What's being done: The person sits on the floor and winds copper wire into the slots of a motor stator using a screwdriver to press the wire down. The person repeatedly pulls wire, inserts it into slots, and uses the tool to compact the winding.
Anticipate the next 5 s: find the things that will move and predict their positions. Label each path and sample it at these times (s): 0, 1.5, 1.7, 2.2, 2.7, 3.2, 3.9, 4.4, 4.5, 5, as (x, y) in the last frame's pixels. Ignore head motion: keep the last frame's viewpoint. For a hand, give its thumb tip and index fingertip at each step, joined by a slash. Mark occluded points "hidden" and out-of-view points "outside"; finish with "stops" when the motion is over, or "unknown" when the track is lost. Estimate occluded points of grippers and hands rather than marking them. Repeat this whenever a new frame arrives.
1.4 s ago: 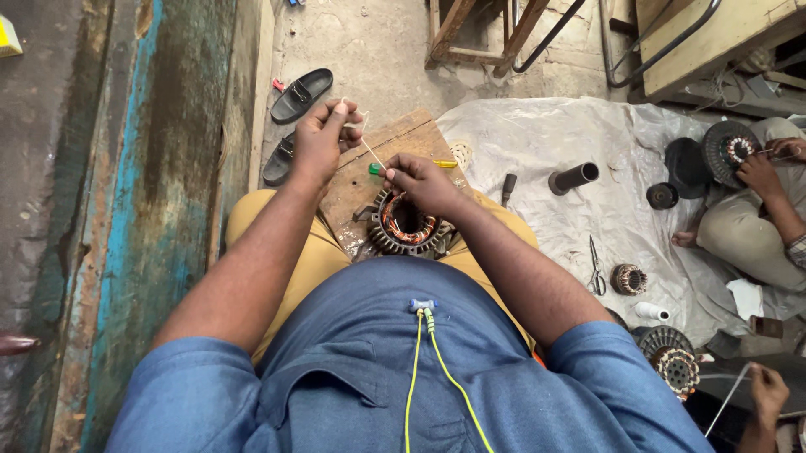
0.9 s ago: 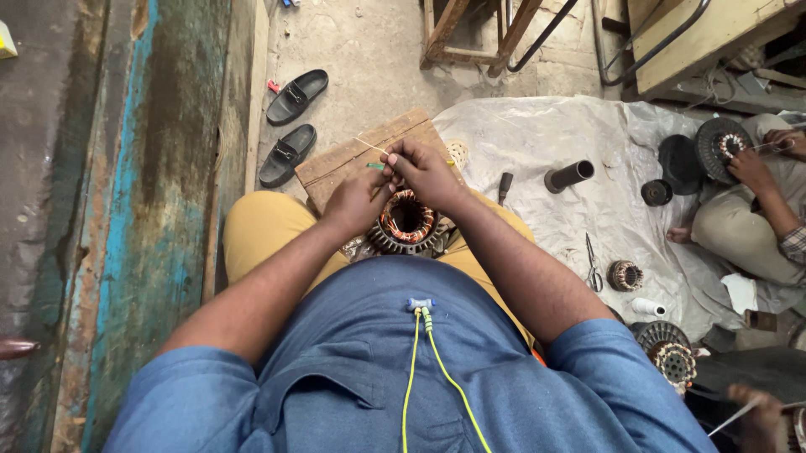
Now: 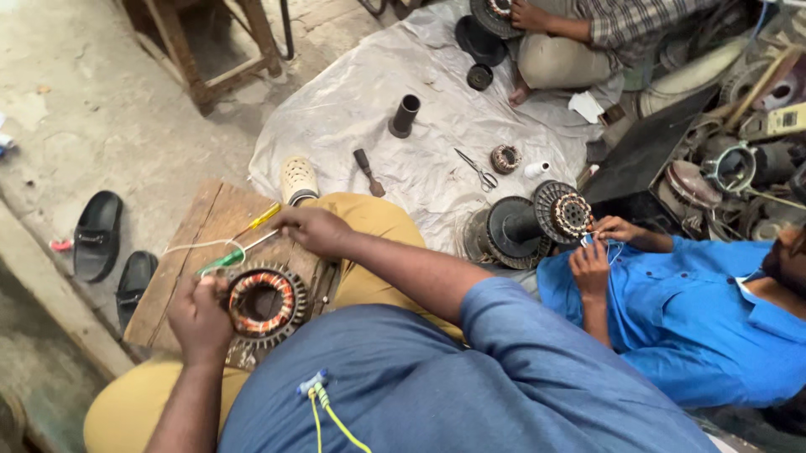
green-handled screwdriver: (241, 253) (341, 245) (328, 244) (315, 259) (298, 267) (295, 267) (297, 280) (307, 261) (322, 263) (305, 274)
white binding string: (220, 243) (237, 236) (223, 230) (211, 242) stops
left hand: (206, 280)/(219, 285) (204, 264)/(214, 270) (201, 264)/(211, 269) (197, 268)/(204, 274) (202, 268)/(211, 277) stops
right hand: (285, 234)/(274, 226) (363, 263)/(353, 250) (360, 268)/(354, 262) (351, 276)/(355, 273) (332, 281)/(337, 276) (330, 280)/(340, 275) (328, 288)/(344, 284) (335, 285)/(347, 283) (337, 286)/(347, 286) (340, 281)/(345, 274)

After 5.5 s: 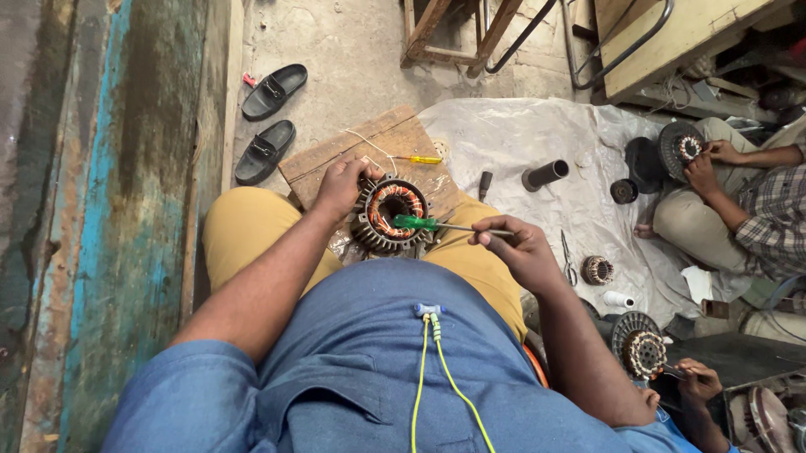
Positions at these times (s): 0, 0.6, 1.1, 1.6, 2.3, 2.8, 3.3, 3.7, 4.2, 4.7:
green-handled screwdriver: (433, 224) (415, 194) (403, 201) (389, 184) (398, 196) (392, 182) (430, 210) (402, 184) (440, 224) (471, 217)
white binding string: (385, 152) (381, 153) (378, 151) (377, 147) (377, 149) (377, 150) (377, 146) (378, 148) (376, 149) (347, 182)
left hand: (365, 165)/(369, 174) (365, 164)/(371, 176) (368, 167)/(378, 171) (364, 167)/(370, 173) (366, 167)/(367, 177) (364, 167)/(369, 176) (364, 166)/(373, 170) (363, 165)/(370, 172) (358, 161)/(364, 169) (308, 157)/(317, 168)
right hand: (483, 236)/(477, 228) (453, 159)/(440, 172) (397, 136)/(403, 157) (388, 118)/(392, 140) (392, 131)/(402, 154) (395, 122)/(397, 142) (391, 137)/(402, 160) (411, 137)/(408, 152) (506, 231)/(490, 222) (543, 230)/(526, 224)

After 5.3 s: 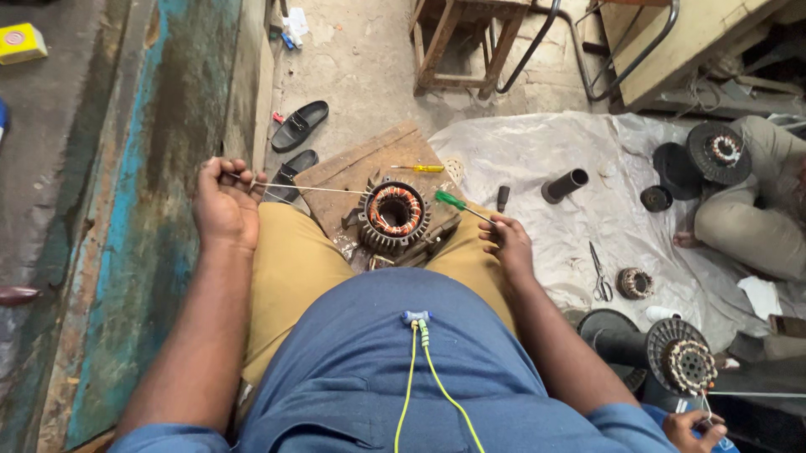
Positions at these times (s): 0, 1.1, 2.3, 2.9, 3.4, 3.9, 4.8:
green-handled screwdriver: (462, 206) (428, 202) (422, 184) (402, 161) stops
white binding string: (296, 187) (309, 223) stops
left hand: (214, 162)/(226, 172) (255, 205)/(261, 213) stops
right hand: (502, 224)/(493, 218) (440, 241)/(433, 211) (449, 217)/(448, 207) (387, 212)/(390, 205) (382, 209)/(386, 207) (386, 208)/(389, 209) (388, 212)/(389, 209)

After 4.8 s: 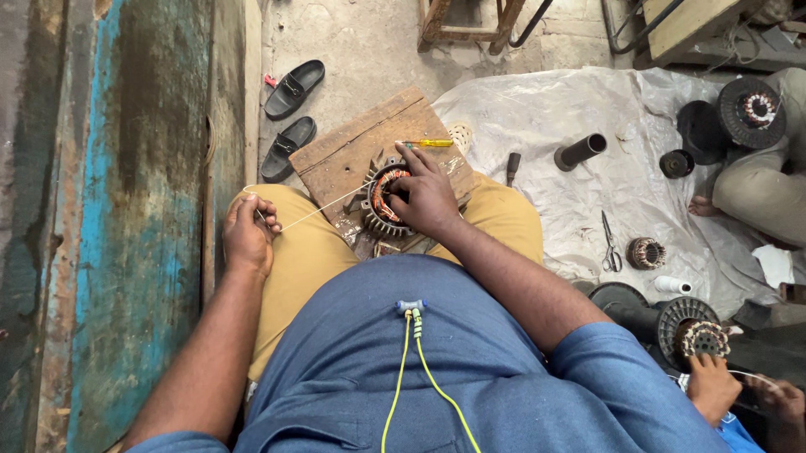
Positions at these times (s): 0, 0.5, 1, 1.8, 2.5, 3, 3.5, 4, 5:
small yellow screwdriver: (429, 142) (429, 142) (429, 142) (429, 142) (429, 142) (429, 142) (429, 142) (423, 142) (403, 162)
right hand: (396, 198)/(396, 195) (394, 198)/(390, 193) (393, 204)/(386, 191) (390, 198)/(392, 193) (391, 196)/(397, 192) (386, 201)/(381, 180) (446, 185)/(444, 172) (436, 150)/(432, 133) (408, 165)/(410, 155)

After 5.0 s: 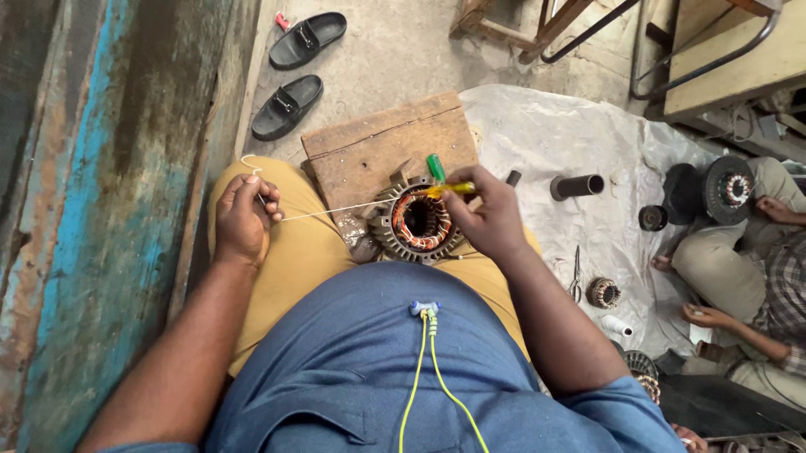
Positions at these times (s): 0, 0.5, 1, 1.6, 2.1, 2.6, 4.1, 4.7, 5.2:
small yellow screwdriver: (445, 190) (423, 198) (432, 198) (412, 201) (433, 199) (429, 209) (454, 222) (401, 230) (413, 221)
white binding string: (327, 211) (313, 261) (315, 276) (306, 266) (304, 268) (306, 272) (304, 277) (331, 286) (329, 333)
right hand: (449, 194)/(454, 183) (424, 199)/(430, 189) (432, 197)/(437, 188) (409, 209)/(414, 199) (432, 199)/(436, 192) (438, 204)/(436, 200) (440, 222)/(446, 216) (408, 232)/(398, 218) (416, 225)/(416, 210)

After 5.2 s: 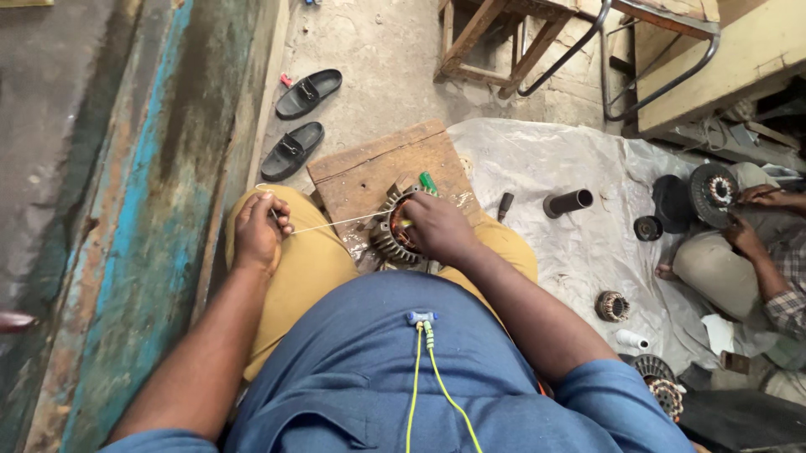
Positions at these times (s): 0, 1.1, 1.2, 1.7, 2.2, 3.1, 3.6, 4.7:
small yellow screwdriver: (405, 224) (494, 224) (486, 225) (449, 208) (449, 214) (461, 221) stops
white binding string: (327, 224) (364, 202) (390, 218) (390, 218) (390, 218) (390, 218) (437, 248) (647, 377)
left hand: (268, 194)/(274, 203) (250, 187)/(233, 181) (254, 194)/(230, 186) (340, 216)/(328, 212) (383, 261)/(373, 253) (370, 223)/(369, 193) (343, 219)/(333, 218) (408, 268)/(401, 261)
right hand: (409, 228)/(407, 214) (487, 229)/(487, 210) (477, 229)/(474, 213) (449, 228)/(446, 207) (445, 245)/(454, 222) (463, 259)/(463, 247) (469, 260)/(466, 250) (649, 342)/(636, 314)

